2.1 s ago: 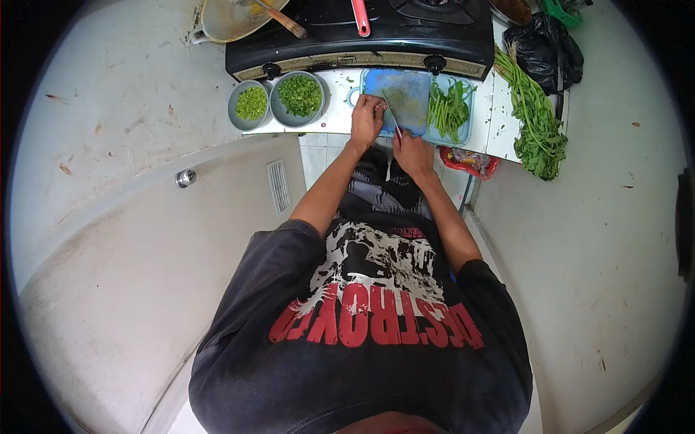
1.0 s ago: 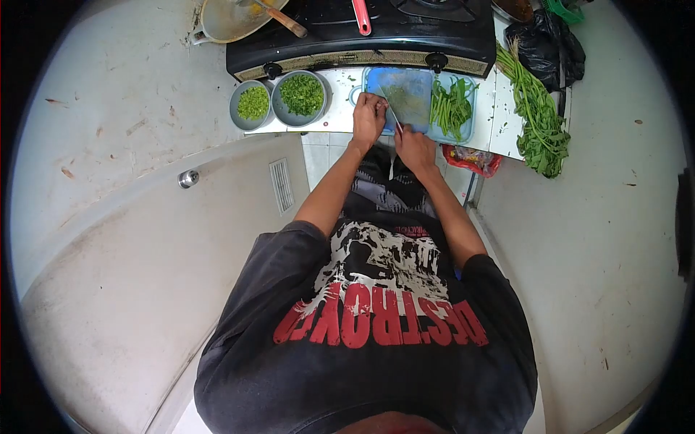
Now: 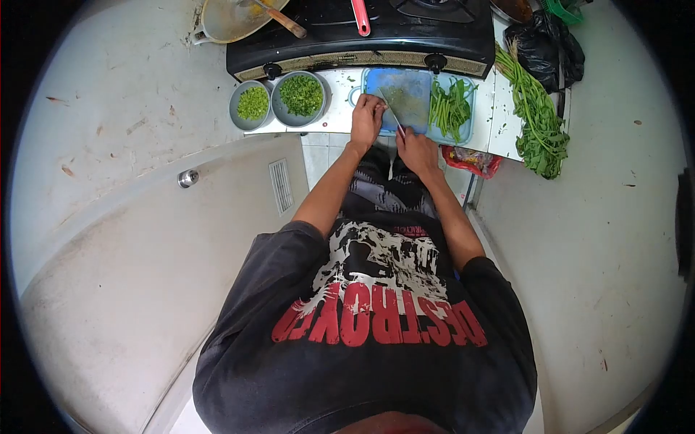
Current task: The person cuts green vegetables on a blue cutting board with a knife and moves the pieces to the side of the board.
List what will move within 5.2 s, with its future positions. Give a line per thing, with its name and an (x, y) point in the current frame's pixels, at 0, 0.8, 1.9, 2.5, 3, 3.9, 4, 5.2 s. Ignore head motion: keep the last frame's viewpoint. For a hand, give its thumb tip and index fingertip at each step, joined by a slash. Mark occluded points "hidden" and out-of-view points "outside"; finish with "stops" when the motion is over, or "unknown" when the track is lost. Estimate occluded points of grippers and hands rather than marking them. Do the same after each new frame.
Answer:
kitchen knife with red handle: (397, 122) (404, 121) (415, 117) (420, 112) (417, 114) (400, 125) (398, 122) (397, 117)
left hand: (385, 106)/(383, 103) (382, 107)/(383, 104) (396, 117)/(408, 100) (396, 123)/(407, 99) (391, 112)/(394, 96) (382, 107)/(384, 104) stops
right hand: (398, 136)/(408, 137) (405, 133)/(414, 136) (421, 133)/(428, 130) (417, 127)/(413, 140) (415, 128)/(411, 142) (402, 135)/(412, 138) (399, 133)/(410, 135) (400, 129)/(410, 133)

